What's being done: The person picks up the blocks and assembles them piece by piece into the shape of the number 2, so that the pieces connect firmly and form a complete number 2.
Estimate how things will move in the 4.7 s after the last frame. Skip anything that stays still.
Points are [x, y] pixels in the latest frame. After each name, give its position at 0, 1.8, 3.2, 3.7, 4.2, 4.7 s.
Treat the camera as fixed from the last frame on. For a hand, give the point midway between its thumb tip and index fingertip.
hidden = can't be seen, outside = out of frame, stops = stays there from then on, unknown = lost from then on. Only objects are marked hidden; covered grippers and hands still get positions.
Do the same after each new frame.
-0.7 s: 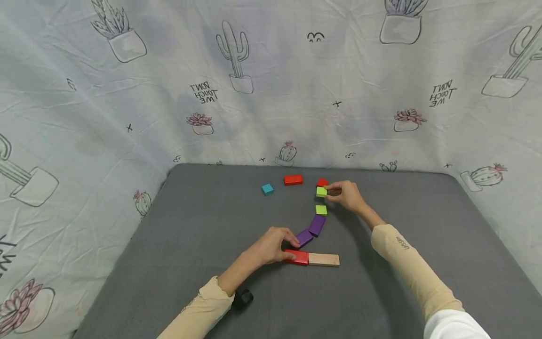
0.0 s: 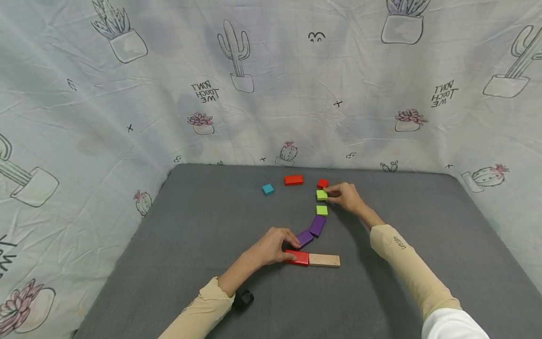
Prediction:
right hand: [324, 195] [318, 199] [319, 199] [319, 200] [321, 198] [331, 181]

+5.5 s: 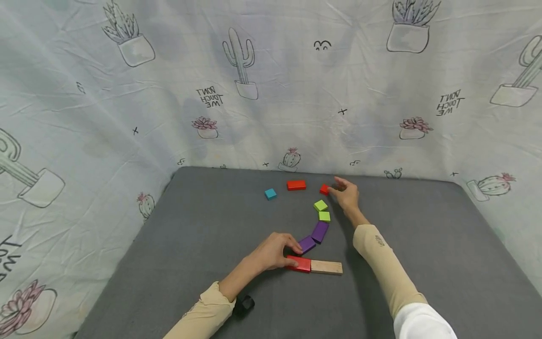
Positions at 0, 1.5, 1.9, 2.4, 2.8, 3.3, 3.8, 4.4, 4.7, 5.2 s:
small red square block: [325, 189] [325, 181] [317, 185] [311, 189] [309, 192] [306, 196] stops
right hand: [331, 184] [326, 184] [318, 188] [312, 191] [309, 195] stops

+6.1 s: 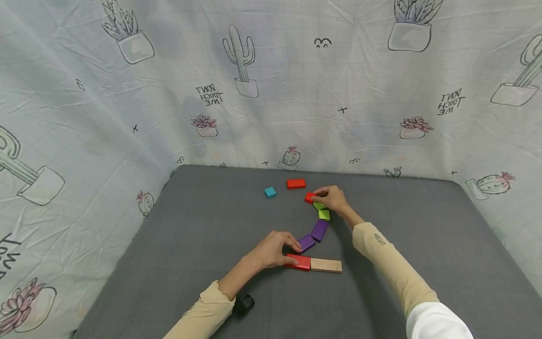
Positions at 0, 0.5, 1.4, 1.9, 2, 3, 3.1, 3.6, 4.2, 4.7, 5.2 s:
red rectangular block: [296, 184] [296, 184] [294, 186] [298, 186] [297, 187] [294, 198] [294, 199] stops
right hand: [311, 197] [313, 189] [295, 188] [297, 188] [295, 189] [292, 199] [292, 201] [292, 201] [294, 202] [294, 196] [277, 185]

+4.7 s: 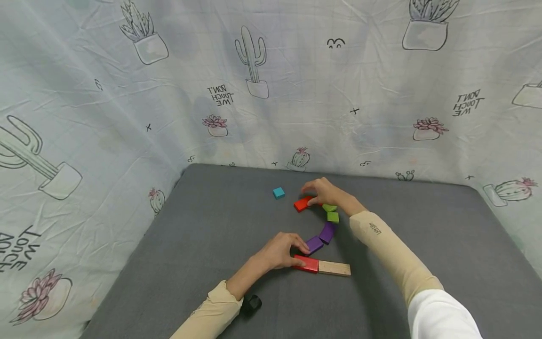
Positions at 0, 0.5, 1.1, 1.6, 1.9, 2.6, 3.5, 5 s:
teal square block: [279, 192] [279, 192] [277, 191] [286, 180] [286, 182] [286, 192] [292, 215] [292, 213]
right hand: [302, 198] [286, 186] [276, 192] [286, 183] [286, 185] [286, 194] [291, 215] [290, 213]

